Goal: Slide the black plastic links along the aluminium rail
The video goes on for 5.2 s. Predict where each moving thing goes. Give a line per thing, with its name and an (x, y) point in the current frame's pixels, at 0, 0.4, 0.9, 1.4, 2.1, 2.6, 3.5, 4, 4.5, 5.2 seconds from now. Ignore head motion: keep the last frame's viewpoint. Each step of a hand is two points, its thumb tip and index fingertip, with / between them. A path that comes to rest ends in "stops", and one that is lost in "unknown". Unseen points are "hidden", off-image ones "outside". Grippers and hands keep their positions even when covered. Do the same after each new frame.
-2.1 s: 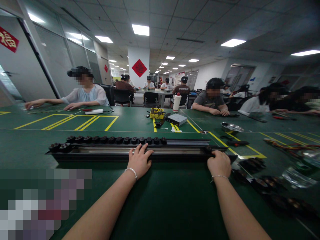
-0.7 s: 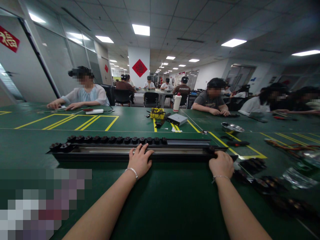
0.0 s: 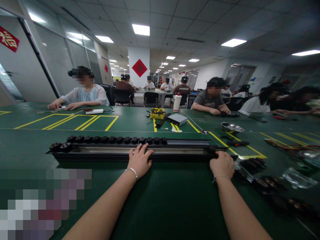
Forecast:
black plastic link: (213, 153) (214, 153) (214, 153) (214, 153) (215, 153) (215, 153) (217, 153) stops
right hand: (217, 159)/(215, 153) (217, 160)/(215, 153) (217, 160)/(216, 153) (218, 159)/(217, 153) (216, 160)/(218, 153) (215, 161)/(219, 153) (216, 160)/(220, 153) (218, 160)/(221, 153) stops

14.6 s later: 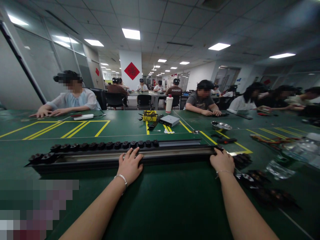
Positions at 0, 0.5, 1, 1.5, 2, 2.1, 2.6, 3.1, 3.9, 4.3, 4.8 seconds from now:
black plastic link: (218, 148) (219, 148) (219, 147) (220, 147) (226, 148) (226, 148) (228, 149) (237, 150) (235, 180) (228, 173) hidden
left hand: (140, 164)/(143, 157) (140, 164)/(143, 157) (140, 164)/(143, 157) (140, 165)/(143, 157) (140, 164)/(143, 158) (140, 164)/(143, 158) (140, 164)/(143, 157) (140, 164)/(143, 157) (136, 164)/(137, 152) (100, 151)/(92, 142) (66, 156)/(56, 151)
right hand: (214, 155)/(215, 149) (215, 148)/(222, 148) (216, 148)/(219, 147) (217, 148)/(220, 148) (221, 149)/(225, 148) (221, 149)/(225, 148) (222, 149)/(227, 149) (233, 149)/(238, 149) (234, 183)/(234, 173) (186, 158)/(183, 150) (162, 156)/(160, 156)

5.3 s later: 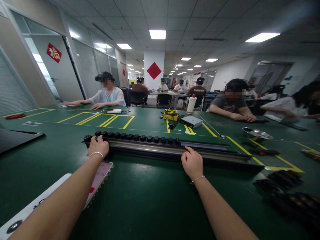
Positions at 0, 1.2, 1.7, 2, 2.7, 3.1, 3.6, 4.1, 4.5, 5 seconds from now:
left hand: (105, 140)/(101, 136) (105, 141)/(106, 138) (106, 141)/(105, 137) (106, 141)/(106, 137) (106, 140)/(107, 138) (107, 139)/(107, 139) stops

